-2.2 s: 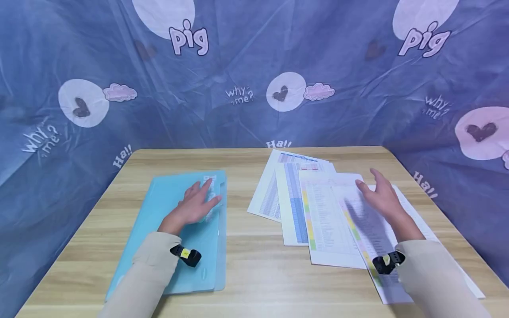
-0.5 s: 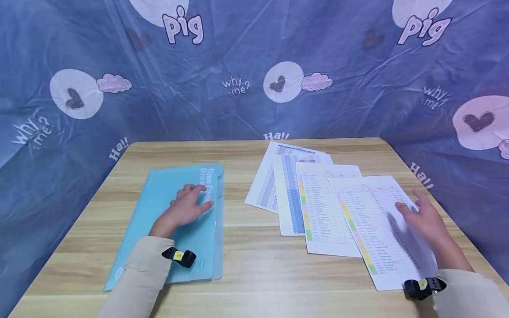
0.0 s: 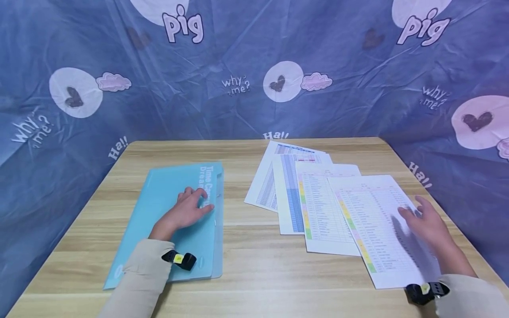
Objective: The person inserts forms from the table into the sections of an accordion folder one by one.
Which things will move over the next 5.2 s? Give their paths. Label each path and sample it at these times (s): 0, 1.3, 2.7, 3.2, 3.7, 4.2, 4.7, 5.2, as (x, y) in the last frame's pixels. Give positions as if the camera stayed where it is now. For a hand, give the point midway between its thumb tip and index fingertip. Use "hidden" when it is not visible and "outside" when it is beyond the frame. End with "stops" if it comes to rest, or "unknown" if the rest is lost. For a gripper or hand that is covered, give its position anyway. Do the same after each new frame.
right hand: (423, 202) (429, 211) (427, 215) (428, 219) (430, 220) (428, 220) stops

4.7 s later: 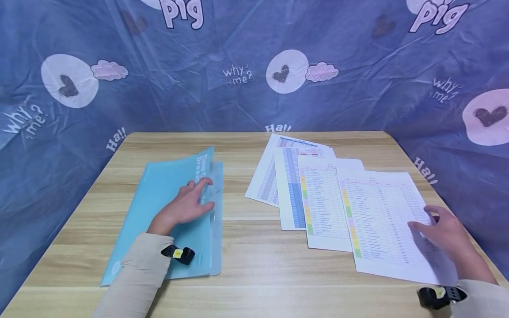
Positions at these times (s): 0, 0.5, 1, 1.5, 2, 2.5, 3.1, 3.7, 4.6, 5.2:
white form with multicolored margin: (390, 221) (390, 221) (389, 217) (391, 211) (388, 207) (377, 203) (367, 199) (358, 198) (343, 194) (330, 196)
left hand: (216, 194) (214, 192) (213, 191) (211, 188) stops
right hand: (432, 218) (430, 219) (435, 212) (441, 209) (441, 204) (428, 199) (413, 194) (401, 191) (386, 187) (372, 185)

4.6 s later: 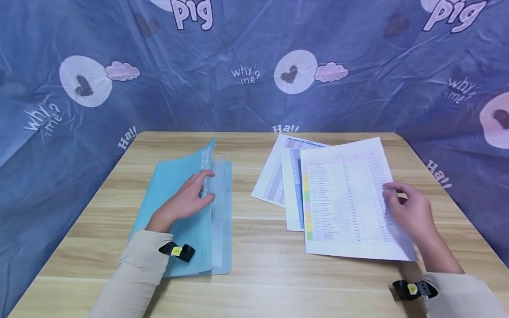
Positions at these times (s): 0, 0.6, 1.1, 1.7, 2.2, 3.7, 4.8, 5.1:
white form with multicolored margin: (350, 196) (337, 197) (323, 198) (308, 199) (293, 200) (258, 205) (244, 202) (241, 201)
right hand: (395, 189) (381, 187) (364, 186) (348, 183) (332, 182) (290, 185) (277, 181) (275, 181)

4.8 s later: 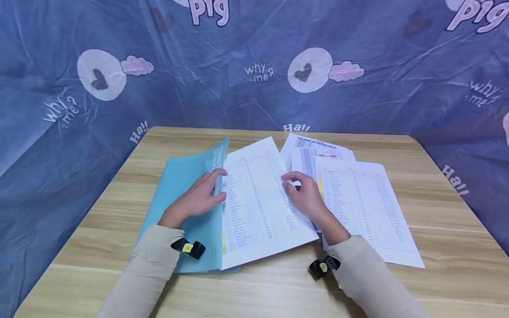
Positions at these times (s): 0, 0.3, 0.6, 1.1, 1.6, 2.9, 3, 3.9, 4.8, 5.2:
white form with multicolored margin: (254, 201) (251, 200) (248, 198) (243, 196) (239, 196) (231, 198) (231, 198) (231, 198) (229, 201) (228, 206)
right hand: (288, 181) (286, 181) (286, 181) (281, 180) (276, 182) (261, 181) (260, 181) (251, 182) (239, 185) (235, 187)

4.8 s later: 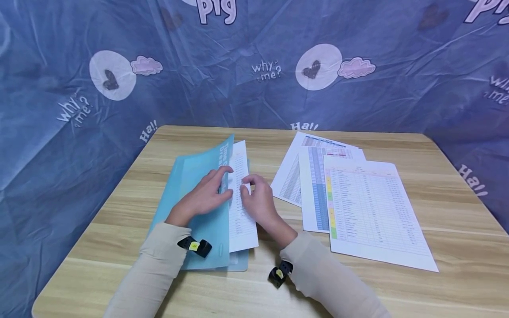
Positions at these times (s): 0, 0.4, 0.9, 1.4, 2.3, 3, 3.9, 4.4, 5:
white form with multicolored margin: (235, 200) (234, 205) (233, 212) (232, 216) (233, 161) (232, 161) (233, 210) stops
right hand: (246, 184) (241, 186) (236, 189) (233, 191) (230, 196) (229, 199) unknown

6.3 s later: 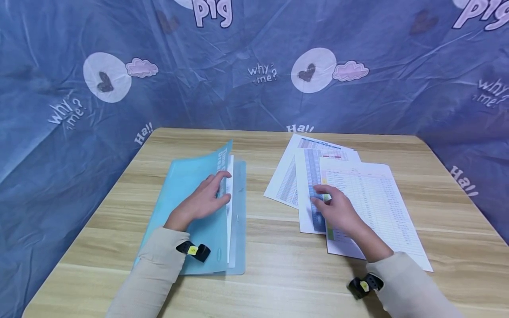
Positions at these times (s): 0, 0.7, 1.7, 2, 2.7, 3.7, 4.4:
right hand: (319, 194) (341, 197) (375, 204) (384, 208) (408, 215) (416, 222) (418, 224)

